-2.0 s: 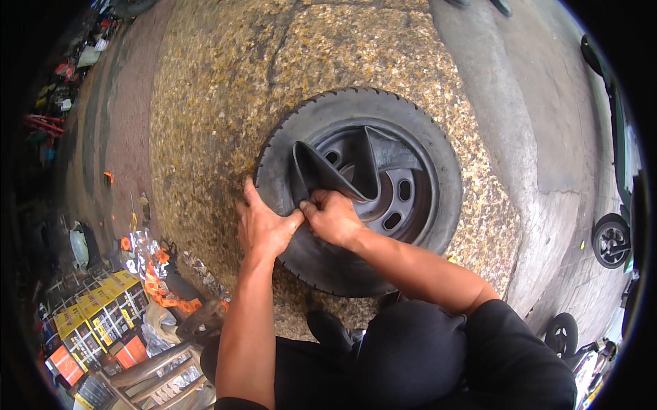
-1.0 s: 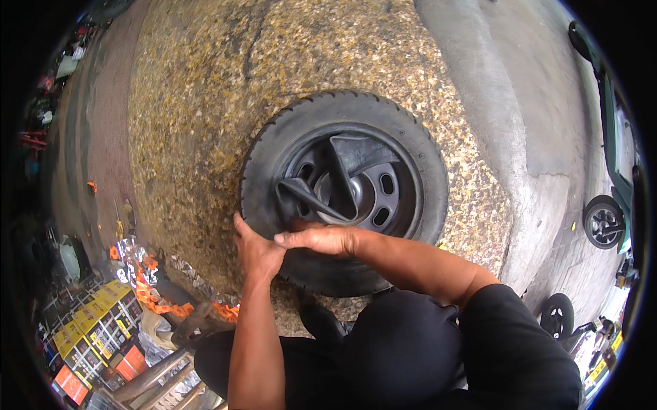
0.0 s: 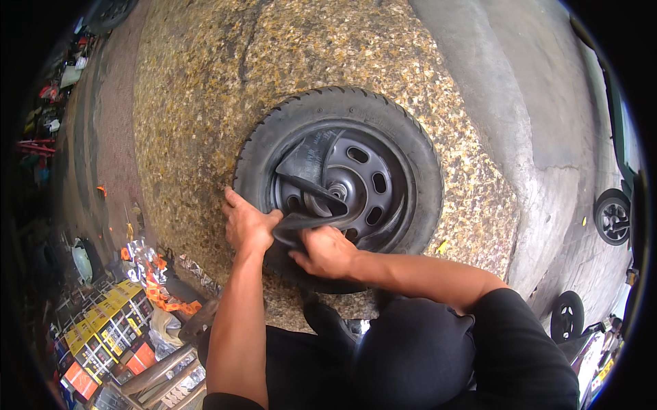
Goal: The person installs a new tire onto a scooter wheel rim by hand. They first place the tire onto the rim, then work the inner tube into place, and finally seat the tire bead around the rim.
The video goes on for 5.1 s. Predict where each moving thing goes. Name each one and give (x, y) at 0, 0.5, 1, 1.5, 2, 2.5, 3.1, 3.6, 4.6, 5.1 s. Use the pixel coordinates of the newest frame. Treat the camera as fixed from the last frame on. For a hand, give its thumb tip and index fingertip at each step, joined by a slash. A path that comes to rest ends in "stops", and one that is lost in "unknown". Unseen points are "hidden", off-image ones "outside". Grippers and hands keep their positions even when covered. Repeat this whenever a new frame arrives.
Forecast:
black rubber inner tube: (313, 193) (311, 198) (314, 199) (312, 198) (314, 197) (311, 191) (325, 188) (333, 196) (313, 191) (314, 190)
left hand: (275, 213)/(223, 188) (276, 218)/(224, 195) (279, 224)/(226, 202) (279, 225)/(227, 203) (279, 225)/(226, 203) (283, 223)/(232, 203) (285, 221)/(234, 200) (287, 223)/(235, 201) (284, 223)/(232, 201) (236, 206)/(254, 205)
right hand: (298, 254)/(302, 240) (300, 247)/(293, 234) (292, 243)/(288, 236) (296, 240)/(293, 233) (294, 244)/(294, 236) (335, 204)/(339, 192) (327, 173)/(330, 178) (336, 233)/(342, 219) (295, 224)/(289, 222) (295, 218)/(291, 227)

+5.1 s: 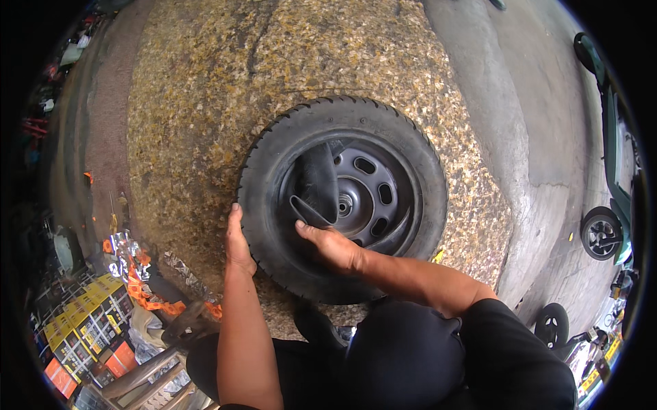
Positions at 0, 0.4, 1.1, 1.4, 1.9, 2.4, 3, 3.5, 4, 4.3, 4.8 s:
black rubber inner tube: (316, 192) (325, 193) (317, 189) (316, 190) (317, 189) (318, 186) (309, 187) (310, 184) (295, 187) stops
left hand: (232, 203)/(249, 204) (231, 202)/(250, 198) (275, 205)/(232, 195) (283, 204)/(226, 175) (280, 194)/(230, 168) (275, 196)/(233, 159) (272, 198)/(228, 160) (275, 200)/(231, 164) (271, 200)/(227, 165) (271, 202)/(228, 167) (272, 200)/(231, 162)
right hand: (296, 219)/(288, 228) (287, 231)/(285, 251) (283, 239)/(276, 233) (282, 248)/(273, 237) (291, 236)/(288, 212) (281, 228)/(270, 216) (275, 244)/(261, 224) (277, 248)/(258, 218) (261, 244)/(253, 231) (277, 244)/(263, 221) (261, 252)/(259, 219)

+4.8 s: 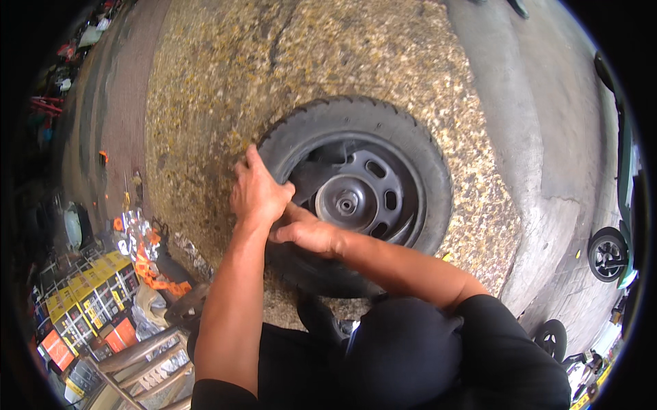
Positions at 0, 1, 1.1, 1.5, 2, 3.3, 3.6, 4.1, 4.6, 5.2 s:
black rubber inner tube: (311, 176) (318, 172) (321, 170) (322, 168) (333, 164) (316, 175) (313, 170) (308, 171) (304, 177) (303, 182)
left hand: (286, 189)/(248, 149) (289, 188)/(250, 147) (288, 187)/(251, 147) (297, 171)/(275, 129) (326, 182)/(318, 152) (300, 171)/(265, 123) (294, 171)/(269, 119) (289, 177)/(262, 124) (289, 180)/(259, 127) (285, 177)/(260, 130)
right hand: (271, 238)/(271, 207) (335, 185)/(338, 175) (342, 182)/(344, 172) (328, 176)/(334, 177) (348, 160)/(344, 154) (331, 162)/(340, 167) (333, 144)/(332, 159) (317, 154)/(313, 153) (311, 160)/(312, 160) (302, 165)/(311, 169)

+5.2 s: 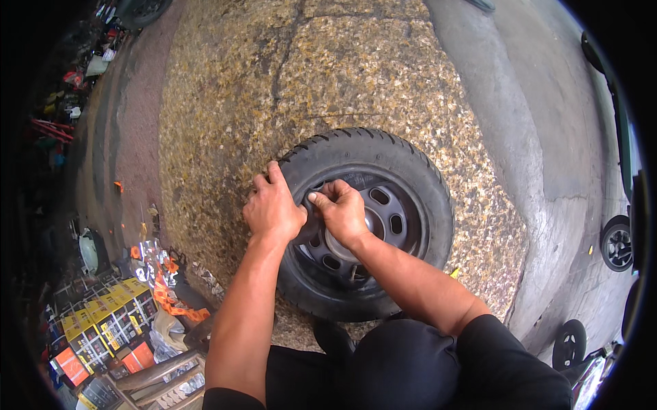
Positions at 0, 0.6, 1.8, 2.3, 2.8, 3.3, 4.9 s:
black rubber inner tube: (312, 211) (310, 205) (329, 190) (324, 191) (318, 181) (329, 178) hidden
left hand: (295, 208)/(268, 165) (293, 215)/(263, 167) (303, 202)/(277, 153) (300, 198)/(277, 150) stops
right hand: (310, 196)/(319, 199) (310, 192)/(317, 195) (303, 216)/(302, 224) (311, 208)/(308, 205) (311, 184)/(308, 192) (313, 189)/(312, 198) (363, 282)/(358, 269)

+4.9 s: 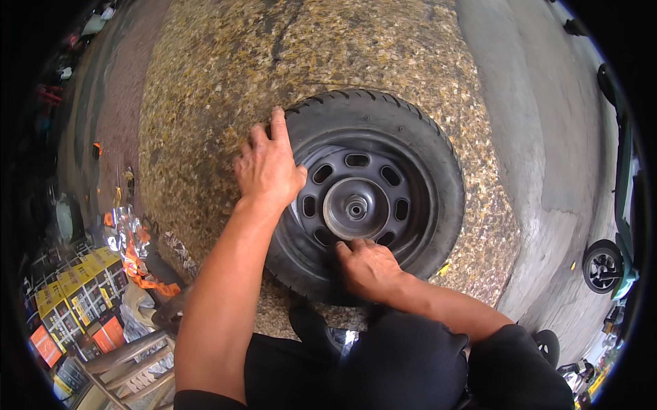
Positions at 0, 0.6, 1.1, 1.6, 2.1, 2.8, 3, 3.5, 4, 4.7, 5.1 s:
scooter wheel with black tire: (362, 200) (356, 203) (340, 178) (344, 182) (347, 181) (350, 198) stops
left hand: (294, 166)/(270, 111) (252, 232)/(266, 225) (228, 217)/(255, 201) (251, 226)/(273, 212) (249, 226)/(270, 213) (286, 195)/(230, 171) (286, 196)/(231, 171) (279, 200)/(230, 165) (281, 213)/(226, 180) (289, 233)/(227, 207) (285, 227)/(222, 196)
right hand: (348, 269)/(345, 253) (350, 276)/(338, 262) (301, 237)/(290, 218) (310, 238)/(300, 223) (337, 246)/(326, 223) (320, 259)/(314, 256) (318, 259)/(314, 257) (304, 208)/(287, 185) (296, 215)/(289, 197) (304, 218)/(281, 194) (298, 216)/(278, 193)

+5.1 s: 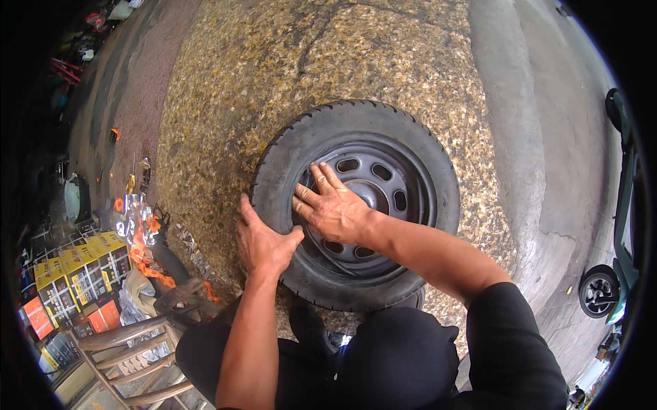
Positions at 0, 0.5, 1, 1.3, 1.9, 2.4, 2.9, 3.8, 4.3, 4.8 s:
scooter wheel with black tire: (355, 205) (356, 201) (356, 202) (358, 201) (357, 195) (413, 205) (439, 291) (368, 323) (393, 309) (390, 299)
left hand: (297, 228)/(241, 194) (298, 222)/(245, 189) (295, 221)/(247, 191) (268, 201)/(254, 198) (285, 188)/(268, 174) (213, 304)/(206, 298) (219, 290)/(213, 286) (213, 230)/(213, 225) (372, 274)/(371, 245) (382, 249)/(398, 245)
right hand: (309, 219)/(293, 197) (315, 207)/(319, 187) (298, 202)/(302, 199) (299, 205)/(303, 201) (309, 173)/(322, 170) (471, 181)/(411, 166) (448, 308)/(401, 284) (400, 297)/(356, 282) (444, 316)/(410, 288) (445, 321)/(412, 291)

